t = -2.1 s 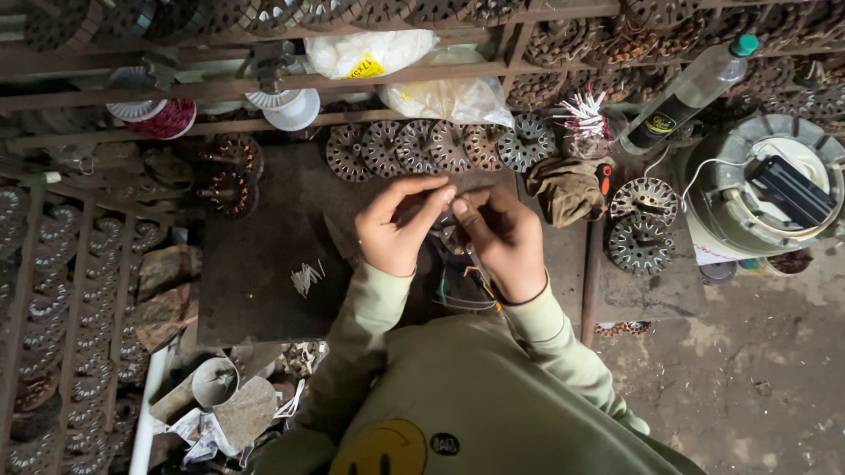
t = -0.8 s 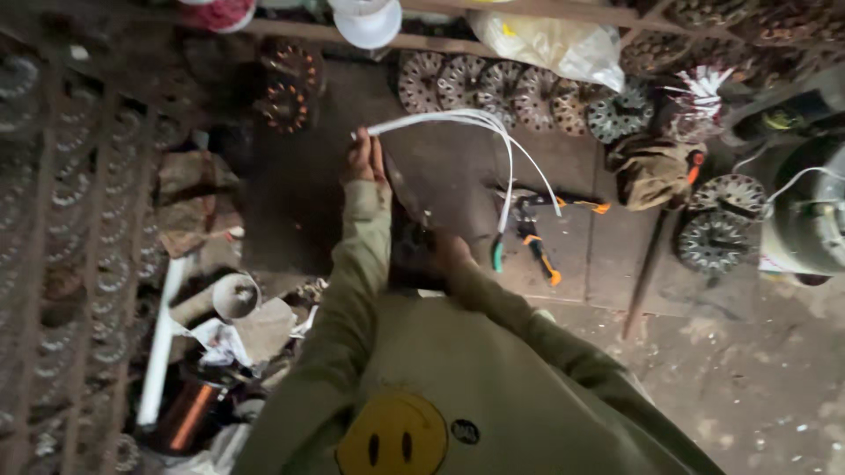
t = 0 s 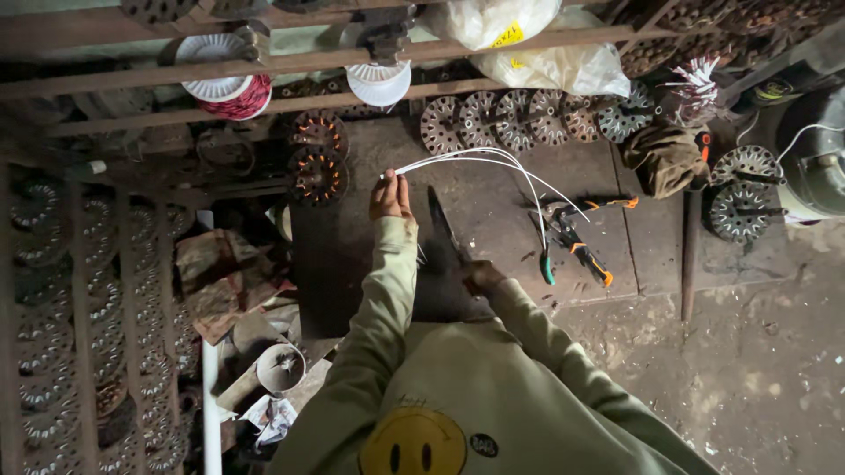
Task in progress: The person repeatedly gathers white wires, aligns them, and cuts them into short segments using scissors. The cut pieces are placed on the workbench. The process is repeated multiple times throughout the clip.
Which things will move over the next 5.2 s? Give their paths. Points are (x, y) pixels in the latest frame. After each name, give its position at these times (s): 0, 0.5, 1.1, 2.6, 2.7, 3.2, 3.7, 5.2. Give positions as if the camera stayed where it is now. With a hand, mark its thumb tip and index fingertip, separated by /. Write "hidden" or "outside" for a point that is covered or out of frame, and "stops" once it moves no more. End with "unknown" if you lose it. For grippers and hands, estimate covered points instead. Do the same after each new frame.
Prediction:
bundle of long white wires: (491, 154) (484, 154) (482, 191) (512, 267) (515, 270) (519, 267) (524, 273) (462, 193)
large metal scissors: (456, 245) (445, 257) (473, 263) stops
left hand: (390, 176)/(387, 176) (379, 166)/(376, 167) (396, 217)/(392, 215) (529, 195)/(531, 159) (532, 194)/(534, 159) (531, 185)/(534, 153) (528, 188)/(532, 162) (405, 180)/(399, 171)
right hand: (447, 271)/(461, 281) (446, 276)/(464, 278) (576, 138)/(566, 148) (556, 225)/(541, 230) (560, 223)/(554, 220) (550, 225)/(547, 220) (548, 226)/(544, 218) (518, 217)/(537, 201)

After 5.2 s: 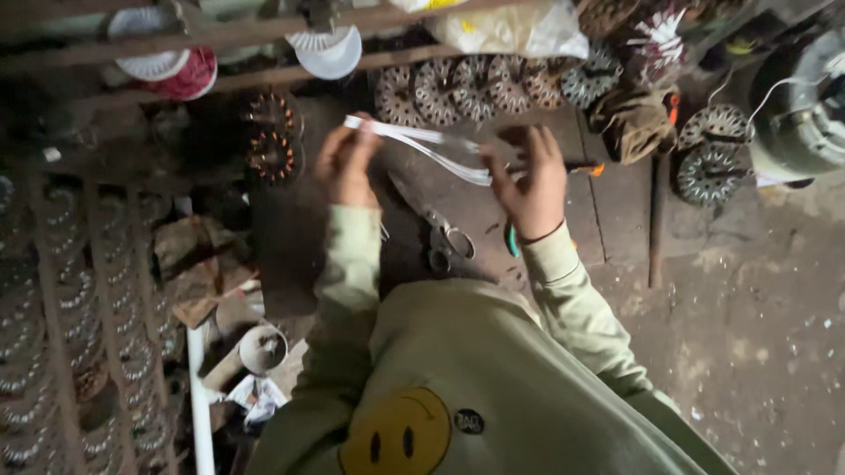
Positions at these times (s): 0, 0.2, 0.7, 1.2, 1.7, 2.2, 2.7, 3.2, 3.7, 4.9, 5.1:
bundle of long white wires: (429, 145) (392, 141) (394, 148) (397, 143) (417, 134) (425, 133) (477, 124) (542, 126) (538, 112) (524, 114) (524, 114)
large metal scissors: (433, 223) (433, 223) (421, 203) (403, 220) (363, 162) (369, 146) (425, 131) (499, 126) (506, 118) (459, 211) (450, 206)
left hand: (368, 132)/(362, 124) (318, 149)/(317, 150) (331, 165)/(330, 164) (333, 161)/(332, 158) (352, 156)/(351, 148) (359, 143)/(361, 150) (409, 124)/(416, 132) (473, 119)/(472, 122) (479, 105)/(479, 118) (393, 215)/(388, 217) (391, 221)/(384, 220)
right hand: (483, 165)/(503, 148) (448, 233)/(462, 220) (434, 251)/(454, 223) (421, 256)/(426, 252) (376, 221)/(376, 203) (379, 211)/(377, 192) (417, 209)/(414, 192) (467, 190)/(465, 180) (475, 190)/(467, 181) (454, 243)/(464, 238) (447, 246)/(461, 233)

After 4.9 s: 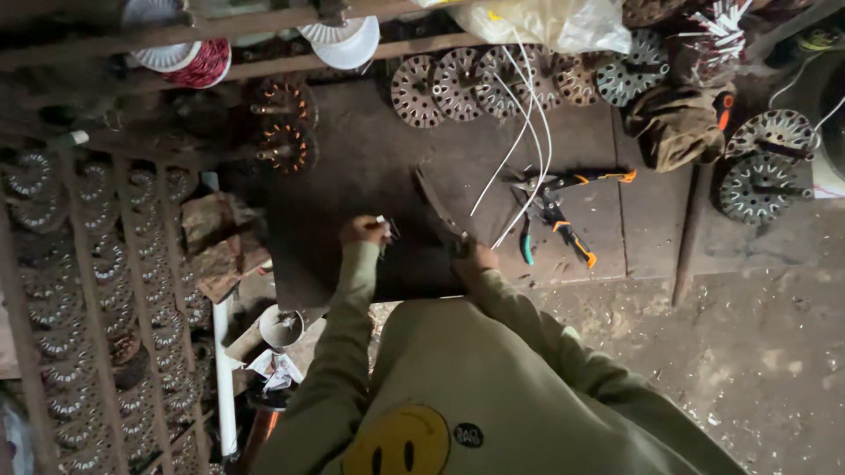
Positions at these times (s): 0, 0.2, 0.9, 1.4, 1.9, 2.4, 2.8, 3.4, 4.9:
bundle of long white wires: (529, 121) (529, 121) (529, 121) (516, 133) (526, 154) (523, 245) (560, 231) (599, 244) (547, 252)
large metal scissors: (450, 224) (442, 218) (430, 238) stops
left hand: (389, 215)/(385, 217) (388, 221)/(381, 220) (379, 235)/(369, 235) (440, 220)/(430, 211) (466, 203)/(463, 201) (504, 250)/(502, 237) (512, 238)/(510, 219) (577, 254)/(580, 206) (509, 238)/(502, 196)
right hand: (451, 249)/(463, 244) (443, 251)/(459, 238) (512, 240)/(501, 229) (510, 227)/(505, 218) (523, 219)/(518, 202) (522, 232)/(511, 228) (575, 244)/(563, 247) (610, 272)/(595, 264) (580, 267)/(568, 261)

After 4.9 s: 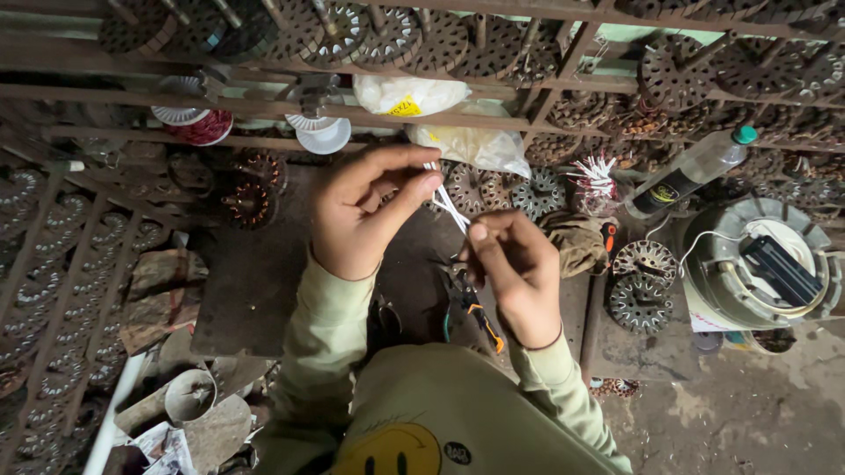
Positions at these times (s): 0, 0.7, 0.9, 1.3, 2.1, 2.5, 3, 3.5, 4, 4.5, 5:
bundle of long white wires: (456, 215) (453, 209) (453, 209) (457, 209) (507, 229) (487, 211) (506, 278) (464, 257) (464, 269) stops
left hand: (428, 181)/(425, 152) (438, 193)/(436, 158) (442, 194)/(441, 163) (449, 197)/(446, 172) (369, 190)/(334, 161) (466, 212)/(447, 191) (427, 218)/(401, 200) (430, 200)/(422, 153) (429, 205)/(429, 173) (435, 212)/(439, 186) (443, 214)/(446, 190)
right hand: (478, 233)/(472, 234) (464, 221)/(456, 223) (465, 222)/(457, 222) (463, 222)/(457, 216) (630, 210)/(602, 198) (550, 234)/(489, 227) (626, 232)/(577, 242) (495, 276)/(480, 286) (507, 279)/(507, 312) (508, 266)/(497, 283) (492, 268)/(487, 286)

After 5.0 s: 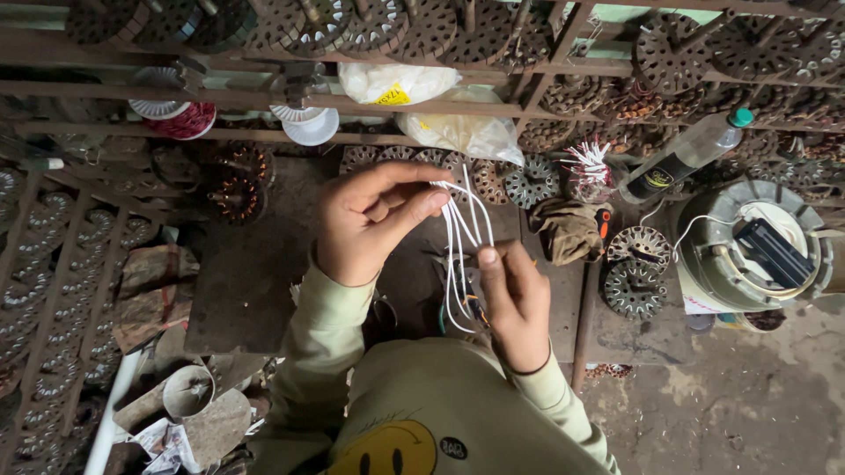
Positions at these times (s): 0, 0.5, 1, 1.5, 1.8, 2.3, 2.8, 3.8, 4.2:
bundle of long white wires: (462, 253) (451, 274) (445, 273) (450, 271) (452, 275) (449, 269) (465, 266) (313, 197) (354, 185)
large metal scissors: (382, 309) (382, 309) (382, 309) hidden hidden hidden hidden (372, 280) (402, 286)
left hand: (437, 202)/(440, 176) (442, 208)/(449, 186) (445, 209)/(455, 184) (446, 203)/(452, 182) (450, 205)/(458, 183) (452, 202)/(454, 183) (442, 204)/(429, 168) (253, 203)/(247, 204) (294, 190)/(294, 195)
right hand: (488, 255)/(483, 274) (479, 234)/(466, 210) (457, 234)/(450, 237) (470, 221)/(471, 213) (471, 221)/(468, 213) (466, 216)/(464, 210) (450, 228)/(444, 238) (378, 298)/(381, 287) (394, 323)/(419, 303)

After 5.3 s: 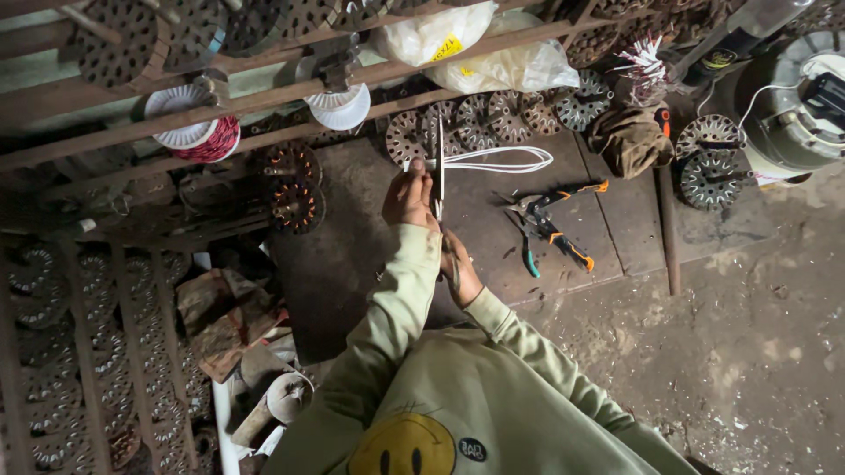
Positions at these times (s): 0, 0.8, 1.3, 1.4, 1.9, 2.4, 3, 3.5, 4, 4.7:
bundle of long white wires: (486, 161) (518, 167) (530, 167) (525, 166) (514, 175) (488, 177) stops
large metal scissors: (440, 185) (475, 190) (485, 178) (481, 178) (481, 178) (476, 183) (466, 197) (461, 263) (462, 257) (452, 256)
bunch of short white wire pieces: hidden hidden hidden hidden hidden (462, 159) (447, 163) (381, 280) (392, 273) (375, 270)
left hand: (417, 169)/(414, 170) (455, 169)/(456, 163) (469, 163)/(468, 163) (467, 162)/(465, 163) (462, 162)/(460, 161) (461, 160)/(460, 162) (449, 175)/(451, 178) (387, 277)/(373, 277) (392, 266)/(387, 268) (386, 264)/(379, 275)
right hand: (428, 246)/(425, 229) (467, 249)/(465, 248) (470, 239)/(464, 235) (472, 236)/(466, 234) (477, 236)/(468, 234) (471, 234)/(458, 224) (470, 244)/(462, 236) (472, 289)/(481, 273) (472, 293)/(485, 265) (477, 204)/(485, 156)

